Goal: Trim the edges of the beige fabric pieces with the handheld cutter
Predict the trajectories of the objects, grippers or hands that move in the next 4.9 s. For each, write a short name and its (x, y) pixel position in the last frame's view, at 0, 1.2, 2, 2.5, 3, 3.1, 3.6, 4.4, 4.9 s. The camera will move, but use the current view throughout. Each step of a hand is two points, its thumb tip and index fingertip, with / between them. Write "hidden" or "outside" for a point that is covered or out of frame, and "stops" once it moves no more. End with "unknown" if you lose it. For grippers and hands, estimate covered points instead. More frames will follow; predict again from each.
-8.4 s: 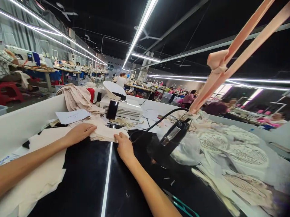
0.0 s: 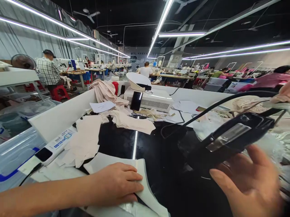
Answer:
black handheld electric cutter: (229, 140) (176, 132) (175, 131) (174, 131) (174, 131) (174, 131) (174, 130) (170, 129) (183, 133)
beige fabric piece: (127, 175) (120, 179) (118, 177) (118, 177) (118, 177) (118, 177) (118, 178) (117, 176) (119, 171)
left hand: (140, 201)/(140, 190) (150, 185)/(146, 185) (146, 183)/(146, 187) (147, 182)/(145, 185) (145, 181)/(144, 184) (144, 181)/(145, 184) (142, 180)/(145, 184) (142, 178)/(146, 181) (134, 165)/(137, 163)
right hand: (201, 161)/(237, 141) (168, 134)/(176, 129) (167, 134)/(176, 130) (166, 133)/(175, 129) (167, 133)/(176, 128) (166, 133)/(175, 128) (166, 134)/(175, 129) (160, 133)/(169, 129) (169, 136)/(184, 130)

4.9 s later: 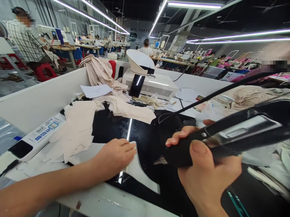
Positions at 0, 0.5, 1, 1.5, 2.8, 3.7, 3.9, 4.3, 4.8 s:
black handheld electric cutter: (229, 136) (266, 168) (263, 169) (267, 169) (271, 184) (224, 153) (220, 152) (237, 163) (239, 166)
beige fabric piece: (116, 160) (111, 154) (110, 153) (110, 154) (112, 154) (116, 154) stops
left hand: (132, 154)/(135, 153) (151, 191)/(152, 180) (146, 188)/(145, 179) (148, 188)/(147, 179) (144, 180)/(143, 177) (144, 176)/(139, 178) stops
right hand: (187, 133)/(203, 123) (215, 158)/(225, 142) (214, 161)/(223, 145) (215, 158)/(229, 145) (215, 167)/(229, 153) (189, 143)/(207, 134) (185, 142)/(204, 134) (202, 148)/(222, 139) (202, 150)/(220, 142)

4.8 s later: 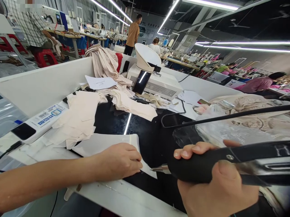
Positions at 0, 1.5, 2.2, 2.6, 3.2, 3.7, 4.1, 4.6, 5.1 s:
black handheld electric cutter: (242, 165) (244, 147) (213, 138) (203, 133) (195, 132) (197, 137) (192, 136) (205, 137) (219, 146)
beige fabric piece: (115, 145) (131, 146) (123, 155) (119, 155) (118, 156) (117, 157) (117, 156) (129, 154) (123, 155)
left hand: (140, 168)/(134, 170) (128, 146)/(130, 149) (136, 159)/(145, 150) (133, 162)/(137, 150) (133, 162)/(137, 150) (131, 160)/(142, 149) (130, 160)/(141, 149) (125, 156)/(125, 156) (122, 146)/(131, 150)
right hand: (207, 148)/(225, 142) (207, 136)/(216, 136) (191, 130)/(196, 131) (185, 126)/(190, 127) (177, 126)/(181, 124) (173, 131)/(177, 130) (170, 132)/(173, 130) (181, 135)/(175, 130) (178, 142)/(187, 132)

